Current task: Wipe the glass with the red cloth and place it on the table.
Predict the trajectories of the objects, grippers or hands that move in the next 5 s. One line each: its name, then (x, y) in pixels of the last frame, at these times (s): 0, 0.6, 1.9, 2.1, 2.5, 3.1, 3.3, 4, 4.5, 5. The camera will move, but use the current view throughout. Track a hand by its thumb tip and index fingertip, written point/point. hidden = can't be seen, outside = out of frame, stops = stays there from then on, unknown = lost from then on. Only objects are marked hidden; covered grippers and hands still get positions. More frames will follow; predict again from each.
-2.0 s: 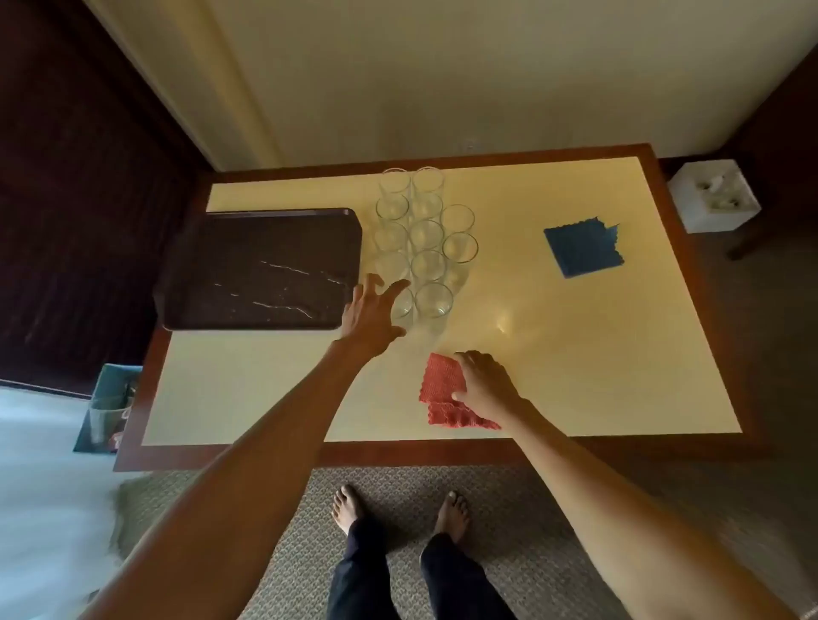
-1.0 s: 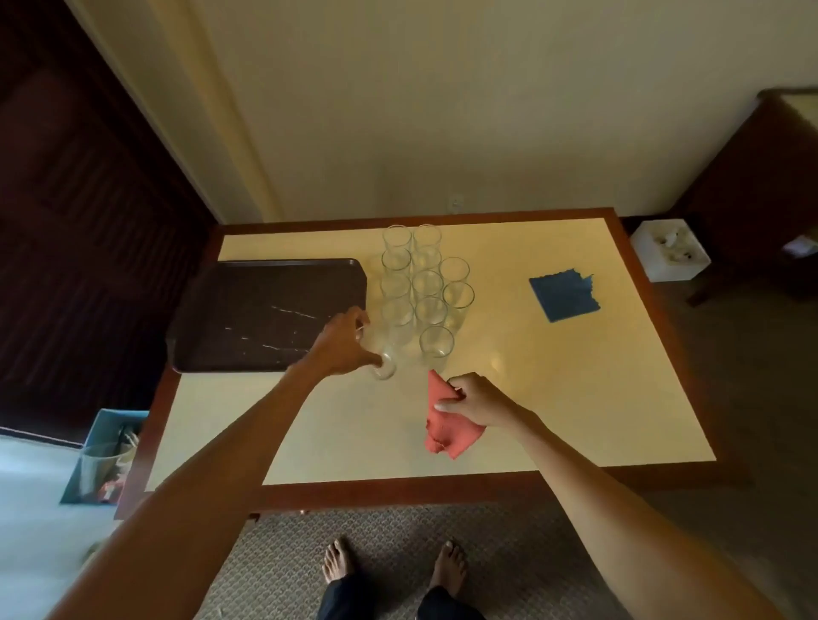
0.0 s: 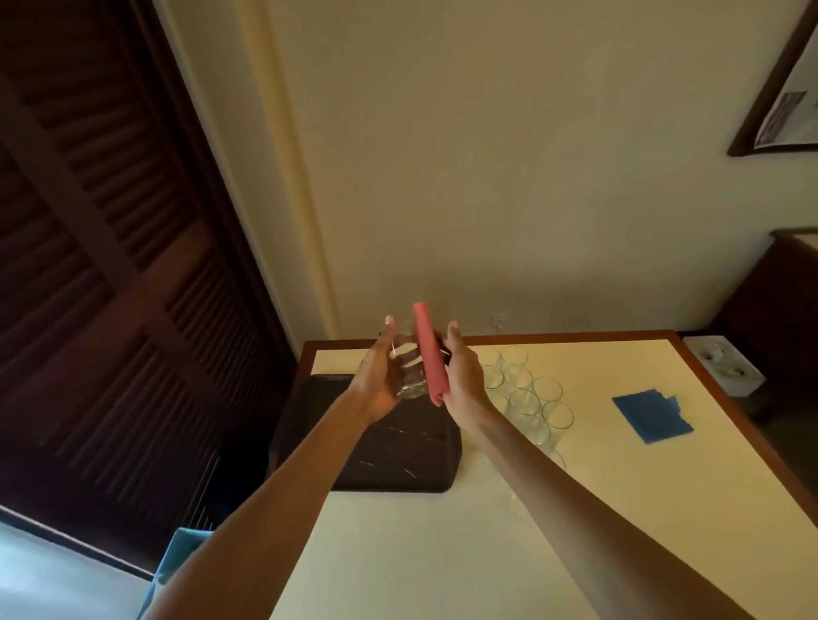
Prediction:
clear drinking glass: (409, 362) (404, 328) (411, 307) (408, 300) (422, 300) (422, 303) (420, 293) (418, 285) (428, 291) (420, 283)
red cloth: (431, 354) (417, 319) (424, 331) (413, 337) (433, 313) (441, 300) (432, 330) (434, 308) (450, 267) (431, 278)
left hand: (390, 319)/(426, 341) (394, 289)/(426, 303) (385, 251)/(405, 278) (376, 251)/(392, 279) (398, 240)/(426, 253) (390, 260)/(442, 286) (397, 229)/(423, 274) (424, 231)/(419, 253) (402, 247)/(438, 266) (398, 252)/(425, 275)
right hand: (448, 326)/(421, 338) (404, 314)/(415, 304) (440, 281)/(401, 298) (418, 296)/(407, 305) (447, 261)/(402, 277) (459, 248)/(423, 271) (451, 270)/(406, 294) (444, 249)/(407, 269) (455, 238)/(437, 255) (424, 266)/(421, 265)

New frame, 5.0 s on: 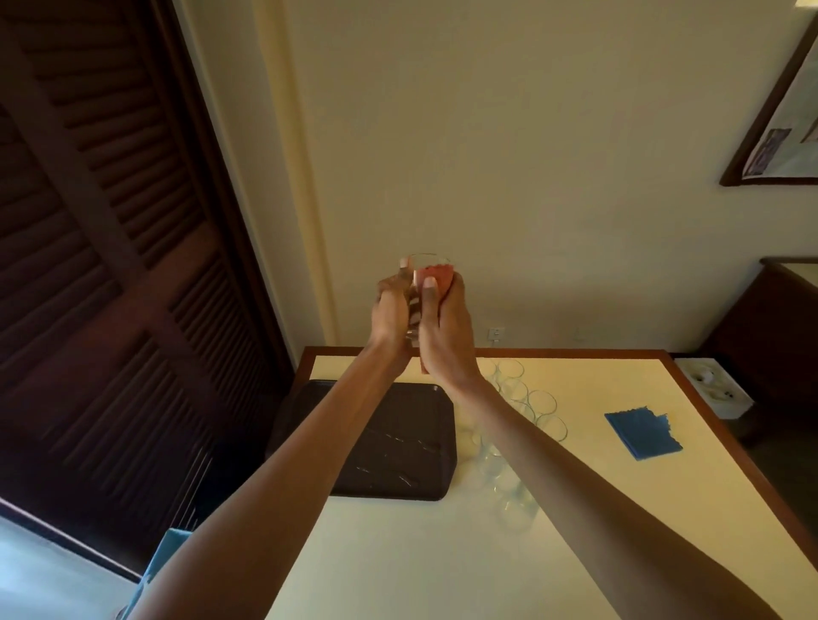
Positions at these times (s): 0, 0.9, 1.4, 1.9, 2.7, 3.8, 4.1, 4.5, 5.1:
clear drinking glass: (426, 294) (421, 307) (415, 309) (408, 302) (402, 299) (401, 294) (397, 300) (392, 288) (390, 302)
red cloth: (437, 289) (433, 317) (437, 279) (421, 292) (408, 294) (406, 338) (417, 276) (396, 351) (394, 342)
left hand: (406, 263)/(431, 286) (399, 258)/(430, 280) (389, 280)/(428, 297) (394, 276)/(419, 293) (380, 283)/(411, 297) (378, 264)/(414, 286) (378, 271)/(403, 288) (384, 259)/(389, 283) (373, 268)/(400, 285)
right hand: (431, 277)/(428, 276) (452, 268)/(414, 296) (429, 269)/(426, 274) (407, 282)/(416, 277) (398, 300)/(422, 276) (425, 282)/(394, 313) (407, 273)/(417, 268) (405, 291)/(388, 313) (410, 287)/(384, 324)

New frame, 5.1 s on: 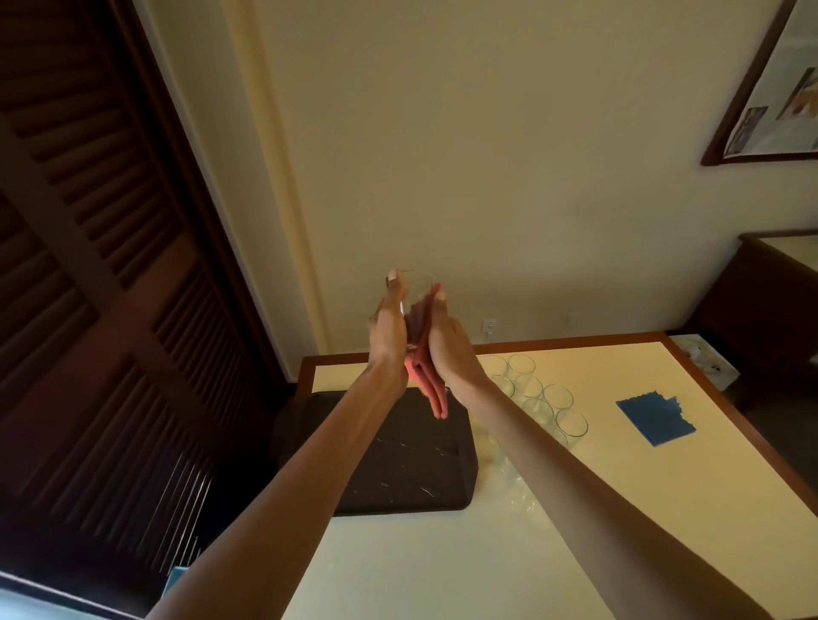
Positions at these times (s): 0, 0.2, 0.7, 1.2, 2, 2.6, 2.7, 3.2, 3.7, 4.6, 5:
clear drinking glass: (414, 311) (419, 309) (424, 313) (439, 310) (437, 305) (440, 318) (436, 316) (429, 319) (445, 332) (442, 315) (454, 324)
red cloth: (423, 354) (434, 315) (434, 366) (455, 323) (447, 368) (455, 381) (450, 373) (446, 382) (459, 356) (452, 394) (472, 333)
left hand: (395, 275)/(421, 291) (399, 278)/(414, 306) (422, 267)/(416, 296) (411, 281)/(446, 290) (422, 275)/(433, 294) (426, 292)/(446, 307) (418, 288)/(435, 308) (418, 296)/(442, 311) (420, 299)/(446, 311) (429, 282)/(438, 301) (430, 293)/(471, 319)
right hand: (437, 293)/(409, 335) (426, 311)/(421, 315) (446, 296)/(410, 332) (466, 266)/(430, 297) (461, 301)/(436, 315) (466, 305)/(437, 344) (452, 316)/(440, 325) (456, 305)/(429, 347) (474, 289)/(442, 319) (469, 311)/(439, 348) (483, 276)/(457, 303)

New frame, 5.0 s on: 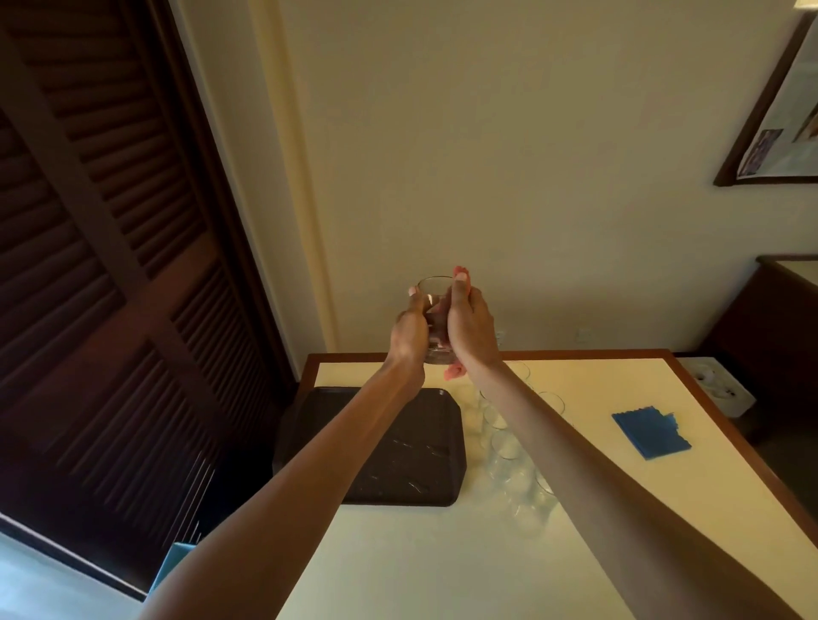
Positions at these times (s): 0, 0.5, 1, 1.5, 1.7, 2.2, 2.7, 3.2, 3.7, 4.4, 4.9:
clear drinking glass: (436, 318) (430, 311) (433, 319) (426, 314) (429, 314) (432, 311) (431, 312) (432, 310) (425, 304) (430, 312) (431, 331)
red cloth: (451, 327) (428, 378) (441, 359) (442, 355) (455, 358) (460, 356) (460, 356) (454, 352) (449, 340) (454, 363) (452, 354)
left hand: (415, 288)/(453, 315) (434, 277)/(410, 281) (420, 284)/(411, 310) (405, 278)/(406, 307) (416, 277)/(402, 295) (412, 273)/(405, 297) (411, 275)/(405, 297) (409, 274)/(407, 298) (401, 270)/(406, 302) (412, 276)/(403, 296) (407, 303)/(410, 329)
right hand: (462, 274)/(440, 300) (456, 331)/(427, 340) (472, 307)/(445, 321) (458, 304)/(429, 325) (446, 314)/(435, 323) (452, 307)/(435, 324) (455, 305)/(435, 327) (460, 296)/(434, 320) (461, 287)/(435, 312) (450, 312)/(431, 329) (462, 309)/(447, 323)

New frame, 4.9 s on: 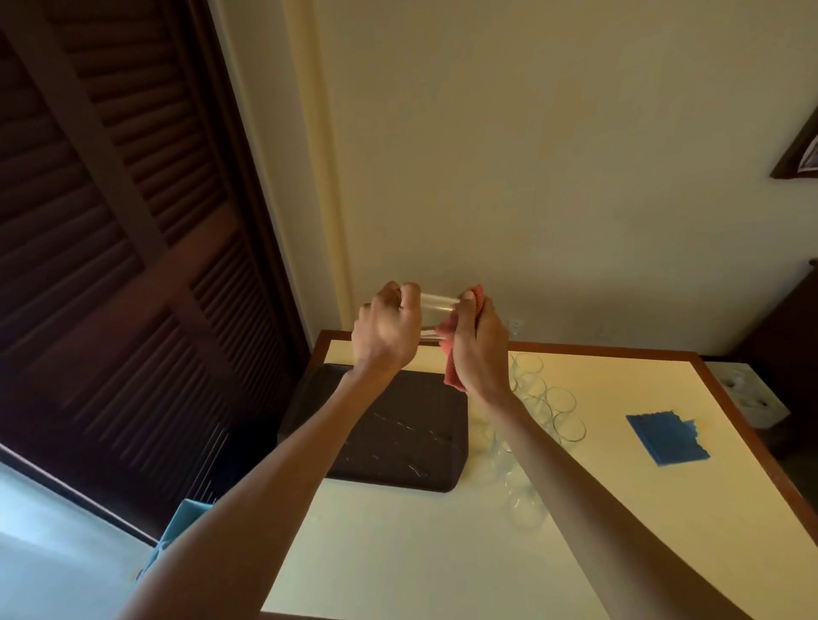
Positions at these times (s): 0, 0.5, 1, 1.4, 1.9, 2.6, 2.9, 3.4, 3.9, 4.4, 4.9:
clear drinking glass: (435, 317) (424, 317) (432, 342) (448, 423) (484, 512) (481, 533) stops
red cloth: (455, 343) (440, 363) (448, 397) (535, 449) (558, 458) (545, 456) (521, 428) (467, 390) (440, 352) (417, 356) (422, 356)
left hand: (411, 286)/(413, 314) (408, 289)/(394, 300) (417, 307)/(406, 325) (453, 390)/(429, 384) (507, 531)/(486, 491) (497, 550)/(478, 488) (489, 376)/(491, 399) (449, 361)/(450, 360) (430, 339)/(432, 331) (405, 337)/(406, 330) (400, 351)/(402, 326)
right hand: (469, 296)/(453, 310) (465, 299)/(440, 330) (473, 338)/(450, 360) (558, 399)/(547, 412) (583, 423)/(568, 432) (560, 464)/(537, 434) (535, 438)/(507, 415) (485, 387)/(479, 375) (457, 334)/(456, 333) (443, 363)/(440, 343) (447, 358)/(447, 340)

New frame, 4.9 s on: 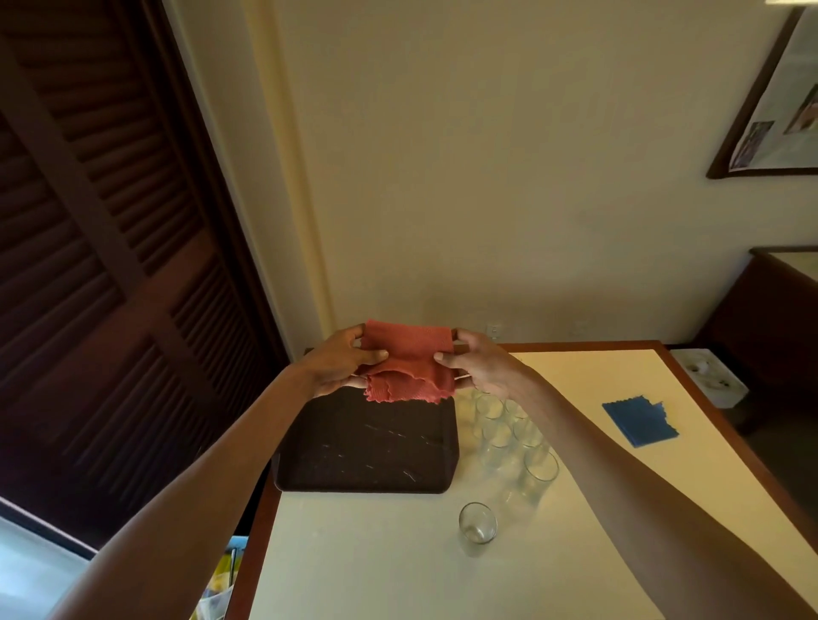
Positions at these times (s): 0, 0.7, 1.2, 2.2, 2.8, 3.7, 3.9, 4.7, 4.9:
clear drinking glass: (477, 525) (477, 525) (477, 525) (477, 525) (477, 525) (477, 502) (463, 465) (413, 394) (405, 394)
red cloth: (409, 360) (418, 358) (413, 366) (451, 369) (534, 451) (510, 511) (505, 486) (417, 391) (410, 385)
left hand: (389, 357)/(389, 334) (402, 336)/(391, 347) (427, 360)/(422, 373) (453, 365)/(461, 375) (474, 510)/(454, 481) (487, 531)/(482, 481) (472, 494)/(477, 443) (390, 357)/(411, 379) (394, 373)/(411, 393)
right hand: (433, 360)/(431, 344) (444, 346)/(450, 344) (440, 356)/(444, 334) (465, 351)/(451, 372) (536, 416)/(520, 423) (486, 497)/(496, 491) (473, 461)/(483, 489) (429, 374)/(433, 371) (425, 377)/(435, 376)

